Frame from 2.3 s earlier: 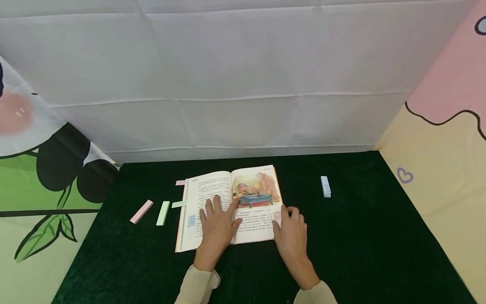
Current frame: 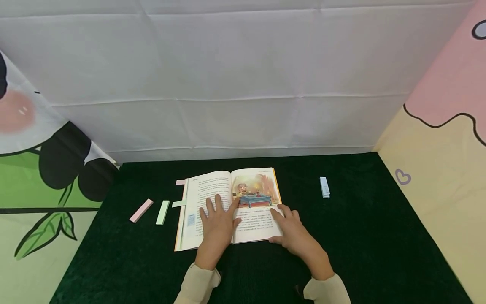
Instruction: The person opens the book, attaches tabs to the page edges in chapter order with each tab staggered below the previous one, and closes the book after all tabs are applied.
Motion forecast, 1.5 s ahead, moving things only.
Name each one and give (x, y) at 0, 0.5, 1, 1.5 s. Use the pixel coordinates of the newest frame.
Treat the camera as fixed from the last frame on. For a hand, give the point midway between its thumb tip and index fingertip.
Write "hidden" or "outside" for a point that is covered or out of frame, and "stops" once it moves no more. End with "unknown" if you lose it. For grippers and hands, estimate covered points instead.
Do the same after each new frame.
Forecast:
right hand: (263, 224) (262, 222) (261, 223) (261, 210)

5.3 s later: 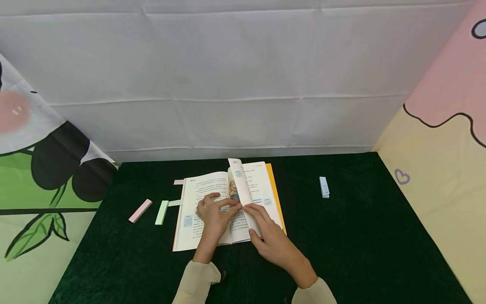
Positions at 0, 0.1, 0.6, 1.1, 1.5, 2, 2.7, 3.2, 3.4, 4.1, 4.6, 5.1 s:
left hand: (232, 204) (233, 204) (233, 204) (229, 207) (219, 205) (208, 207) (188, 212) (181, 210) (178, 204) (213, 200) (223, 201) (228, 203)
right hand: (239, 218) (239, 218) (240, 217) (252, 209) (262, 209) (254, 215) (235, 222) (217, 227) (216, 228) (219, 228) (227, 225) (237, 223)

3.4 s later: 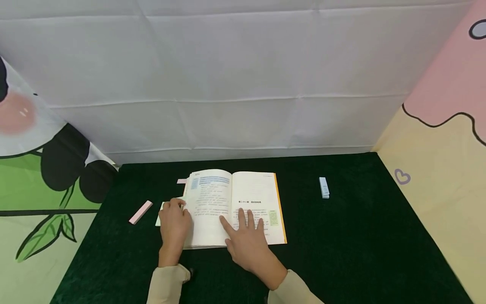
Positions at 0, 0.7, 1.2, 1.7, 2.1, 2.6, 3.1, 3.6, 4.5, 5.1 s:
left hand: (178, 206) (213, 201) (223, 202) (228, 204) stops
right hand: (216, 229) (219, 229) (227, 226) (237, 224) (247, 220) (273, 205) (313, 194) (320, 194) (327, 190) (325, 191)

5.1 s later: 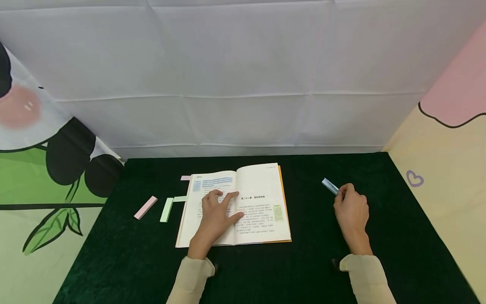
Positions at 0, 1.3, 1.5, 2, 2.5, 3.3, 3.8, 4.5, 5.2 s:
single blue sticky tab: hidden (298, 204) (291, 214) (289, 226) stops
right hand: (332, 191) (300, 202) (294, 210) (291, 220) (291, 224) (274, 235) (270, 241) stops

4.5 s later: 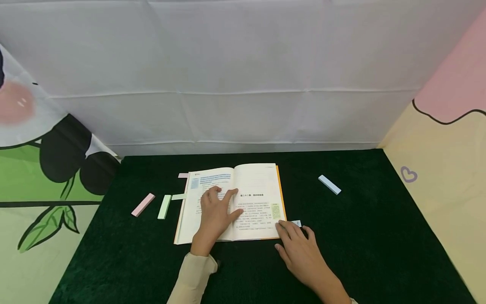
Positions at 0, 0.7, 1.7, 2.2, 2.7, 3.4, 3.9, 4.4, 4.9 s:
left hand: (232, 200) (232, 200) (186, 216) (187, 209) (217, 203) (250, 218) (258, 224) (230, 219) (200, 215)
right hand: (268, 235) (268, 236) (269, 236) (268, 235) (271, 233) (269, 218) (271, 205) (277, 211) (278, 217)

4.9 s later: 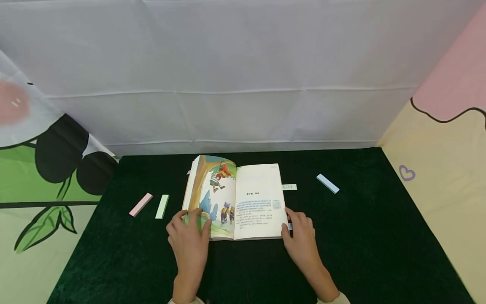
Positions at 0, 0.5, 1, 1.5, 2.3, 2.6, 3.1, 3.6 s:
children's book with yellow cover: (235, 201) (236, 200) (235, 198) (240, 196) (255, 196) (257, 198) stops
left hand: (199, 214) (187, 214) (192, 208) (210, 202) (252, 211) (263, 220) (263, 230) unknown

